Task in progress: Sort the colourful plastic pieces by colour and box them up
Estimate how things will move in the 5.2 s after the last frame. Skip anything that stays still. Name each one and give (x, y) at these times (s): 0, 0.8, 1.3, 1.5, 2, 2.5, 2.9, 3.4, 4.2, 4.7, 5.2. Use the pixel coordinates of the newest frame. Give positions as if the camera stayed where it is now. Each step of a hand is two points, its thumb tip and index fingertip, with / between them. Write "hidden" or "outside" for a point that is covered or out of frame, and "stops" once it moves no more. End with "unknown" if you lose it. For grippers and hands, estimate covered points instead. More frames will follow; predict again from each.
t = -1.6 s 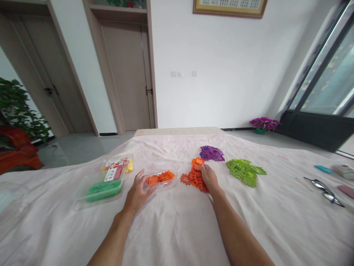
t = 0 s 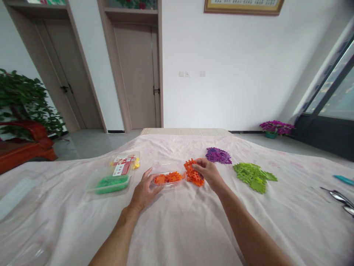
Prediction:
orange toothed plastic piece: (191, 165) (169, 177) hidden hidden hidden hidden hidden hidden hidden hidden hidden
orange toothed plastic piece: hidden hidden hidden (195, 173) (193, 167) (173, 174) hidden hidden hidden hidden hidden
orange gear-shaped plastic piece: hidden hidden hidden hidden hidden hidden (189, 173) (190, 163) (159, 174) stops
orange oval toothed plastic piece: hidden hidden hidden hidden hidden hidden hidden (197, 181) (197, 181) (195, 179) (197, 172)
left hand: (161, 185)/(159, 176) (164, 187)/(164, 182) (162, 184)/(162, 181) (160, 182)/(160, 176) (157, 180)/(158, 173) (157, 180)/(158, 174) (157, 180)/(159, 175) (157, 180)/(158, 174) (161, 184)/(163, 178) (160, 182)/(162, 178) (160, 181)/(161, 178)
right hand: (192, 165)/(194, 166) (171, 175)/(173, 182) (197, 166)/(196, 165) (196, 176)/(200, 173) (196, 163)/(196, 166) (188, 165)/(186, 163) (189, 176)/(190, 175) (195, 160)/(193, 159) (190, 165)/(187, 163) (197, 186)/(193, 176) (202, 170)/(197, 167)

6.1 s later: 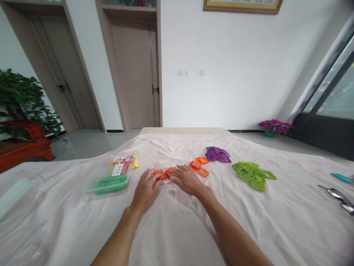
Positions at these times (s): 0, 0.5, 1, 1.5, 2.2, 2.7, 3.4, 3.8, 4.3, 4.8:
orange notched plastic piece: (187, 176) (187, 176) (188, 176) (187, 175) (189, 163) (172, 172) (168, 172) stops
right hand: (172, 176)/(169, 181) (177, 170)/(176, 174) (189, 183)/(189, 176) (192, 178)/(192, 177) (193, 163)/(191, 165) (178, 170)/(175, 169) (173, 175)/(168, 177) (172, 174)/(168, 176) (173, 175)/(169, 178) (174, 173)/(170, 177)

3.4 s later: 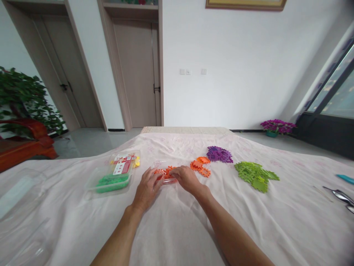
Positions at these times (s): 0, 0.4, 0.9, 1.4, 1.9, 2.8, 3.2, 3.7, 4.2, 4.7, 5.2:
right hand: (174, 174)/(170, 177) (173, 173)/(169, 176) (174, 174)/(170, 178) (176, 172)/(171, 176) (171, 171)/(170, 175) (181, 161)/(177, 162) (194, 169)/(197, 162) (192, 170)/(197, 163) (191, 168)/(197, 162) (190, 165)/(196, 159) (187, 162)/(193, 158)

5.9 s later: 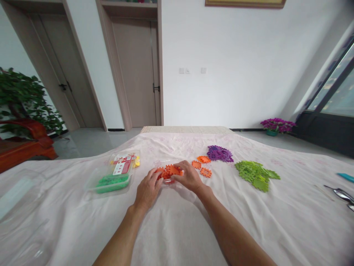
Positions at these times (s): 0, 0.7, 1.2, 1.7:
orange spiky plastic piece: (173, 170) (169, 170) (169, 170) (162, 168)
right hand: (173, 176)/(173, 167) (176, 169)/(177, 176) (173, 172)/(172, 170) (167, 175)/(164, 171)

